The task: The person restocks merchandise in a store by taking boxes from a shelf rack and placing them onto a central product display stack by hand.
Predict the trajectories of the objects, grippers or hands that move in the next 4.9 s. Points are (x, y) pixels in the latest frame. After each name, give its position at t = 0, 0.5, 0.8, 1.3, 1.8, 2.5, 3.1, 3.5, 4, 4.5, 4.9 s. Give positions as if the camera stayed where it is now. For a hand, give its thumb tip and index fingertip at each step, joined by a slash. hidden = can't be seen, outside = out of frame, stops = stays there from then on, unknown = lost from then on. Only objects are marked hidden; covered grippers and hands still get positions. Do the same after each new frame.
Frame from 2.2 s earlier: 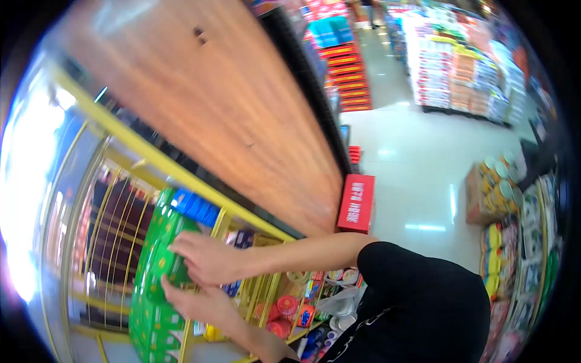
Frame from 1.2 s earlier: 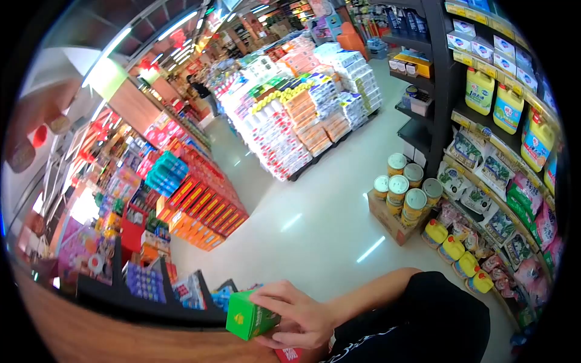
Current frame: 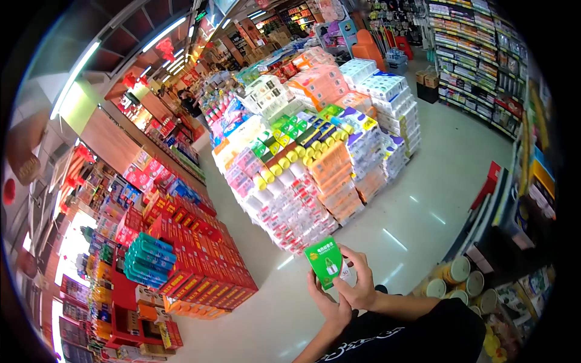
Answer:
small green box: (325, 262) (295, 163) (283, 139) (271, 134) (268, 133) (268, 132) (270, 136) stops
left hand: (343, 283)/(311, 270) (313, 188)/(291, 178) (296, 157)/(279, 150) (287, 147)/(271, 148) (287, 148)/(270, 154) (285, 174)/(275, 184) (297, 157)/(285, 164) stops
right hand: (337, 279)/(342, 249) (304, 178)/(306, 156) (291, 150)/(293, 137) (277, 144)/(276, 131) (272, 139)/(268, 131) (280, 148)/(274, 137) (282, 147)/(275, 141) (282, 148)/(274, 140) (280, 147)/(274, 134) stops

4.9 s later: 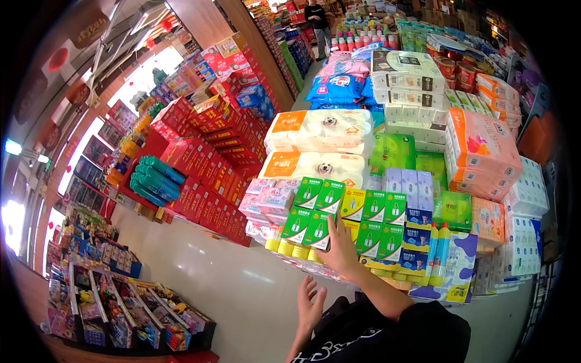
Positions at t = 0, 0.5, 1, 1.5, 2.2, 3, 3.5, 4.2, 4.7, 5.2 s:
left hand: (323, 290)/(308, 276) (319, 268)/(299, 254) (323, 263)/(304, 245) (322, 256)/(297, 243) (327, 257)/(299, 243) (329, 260)/(299, 245) (304, 280)/(286, 253) (334, 341)/(369, 314) (344, 273)/(384, 255) (331, 171)/(357, 152)
right hand: (318, 251)/(331, 215) (319, 250)/(331, 215) (316, 254)/(331, 214) (331, 214)/(345, 198) (334, 208)/(342, 196) (332, 209)/(341, 197) (305, 299)/(299, 252) (357, 345)/(321, 325) (354, 265)/(329, 246) (334, 151)/(317, 155)

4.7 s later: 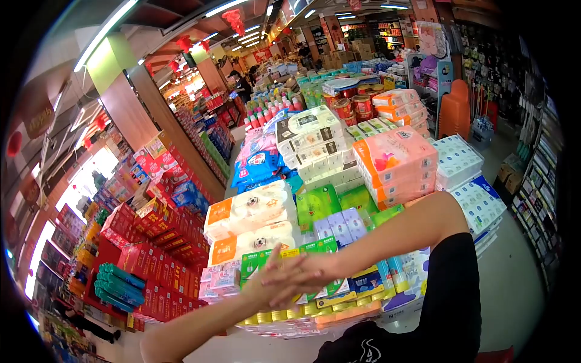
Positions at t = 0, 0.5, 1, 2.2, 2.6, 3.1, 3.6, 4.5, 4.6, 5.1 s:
left hand: (297, 314)/(323, 287) (260, 241)/(275, 219) (236, 230)/(253, 211) (230, 218)/(249, 208) (212, 232)/(228, 218) (138, 328)/(150, 316) unknown
right hand: (300, 305)/(274, 298) (254, 225)/(242, 232) (230, 213)/(219, 219) (235, 211)/(225, 210) (215, 227)/(201, 223) (145, 329)/(134, 336) outside unknown

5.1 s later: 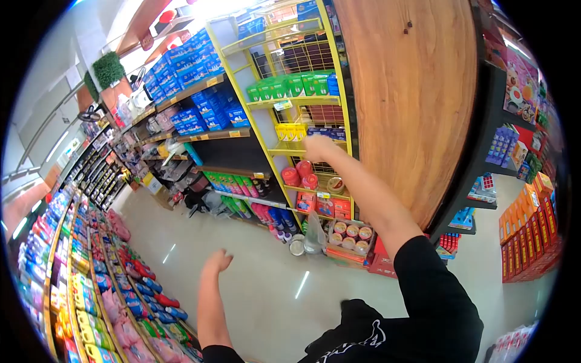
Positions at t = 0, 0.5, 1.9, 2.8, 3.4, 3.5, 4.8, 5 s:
small green box: (296, 85) (296, 85) (338, 178) (498, 338) hidden hidden hidden hidden
left hand: (231, 257)/(224, 251) (255, 120)/(251, 117) (333, 204)/(333, 165) (484, 344)/(500, 329) unknown
right hand: (307, 153)/(309, 149) (282, 92)/(286, 89) (300, 197)/(326, 196) (492, 341)/(500, 352) unknown

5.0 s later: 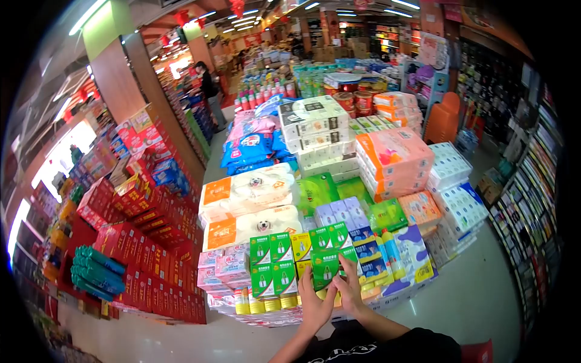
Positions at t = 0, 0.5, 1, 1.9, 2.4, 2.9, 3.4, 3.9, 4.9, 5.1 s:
small green box: (325, 269) (309, 243) (305, 244) stops
left hand: (333, 285)/(306, 268) (327, 252)/(300, 246) (328, 265)/(309, 254) (286, 339)/(305, 329) (288, 329)/(304, 332) (297, 335)/(296, 334) outside unknown
right hand: (335, 279)/(341, 256) (321, 242)/(317, 237) (322, 247)/(314, 242) (316, 338)/(300, 327) (317, 331)/(309, 325) (306, 333)/(297, 327) outside unknown

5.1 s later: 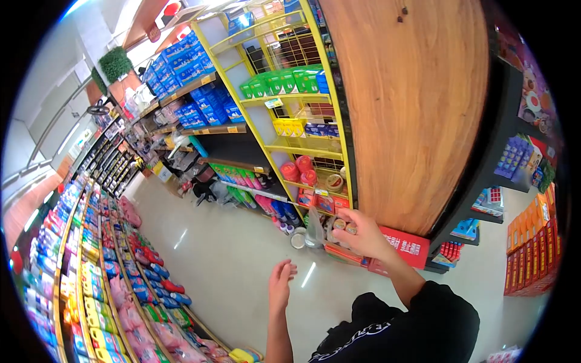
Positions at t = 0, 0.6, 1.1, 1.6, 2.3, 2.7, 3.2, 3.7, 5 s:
small green box: (258, 87) (258, 87) (257, 82) (251, 84) (393, 354) outside hidden hidden hidden
left hand: (288, 266)/(288, 261) (255, 127)/(249, 121) (256, 92)/(252, 85) (251, 101)/(246, 86) (362, 343)/(396, 331) outside unknown
right hand: (336, 234)/(341, 213) (267, 116)/(273, 104) (258, 92)/(265, 89) (246, 102)/(262, 83) (366, 344)/outside outside unknown

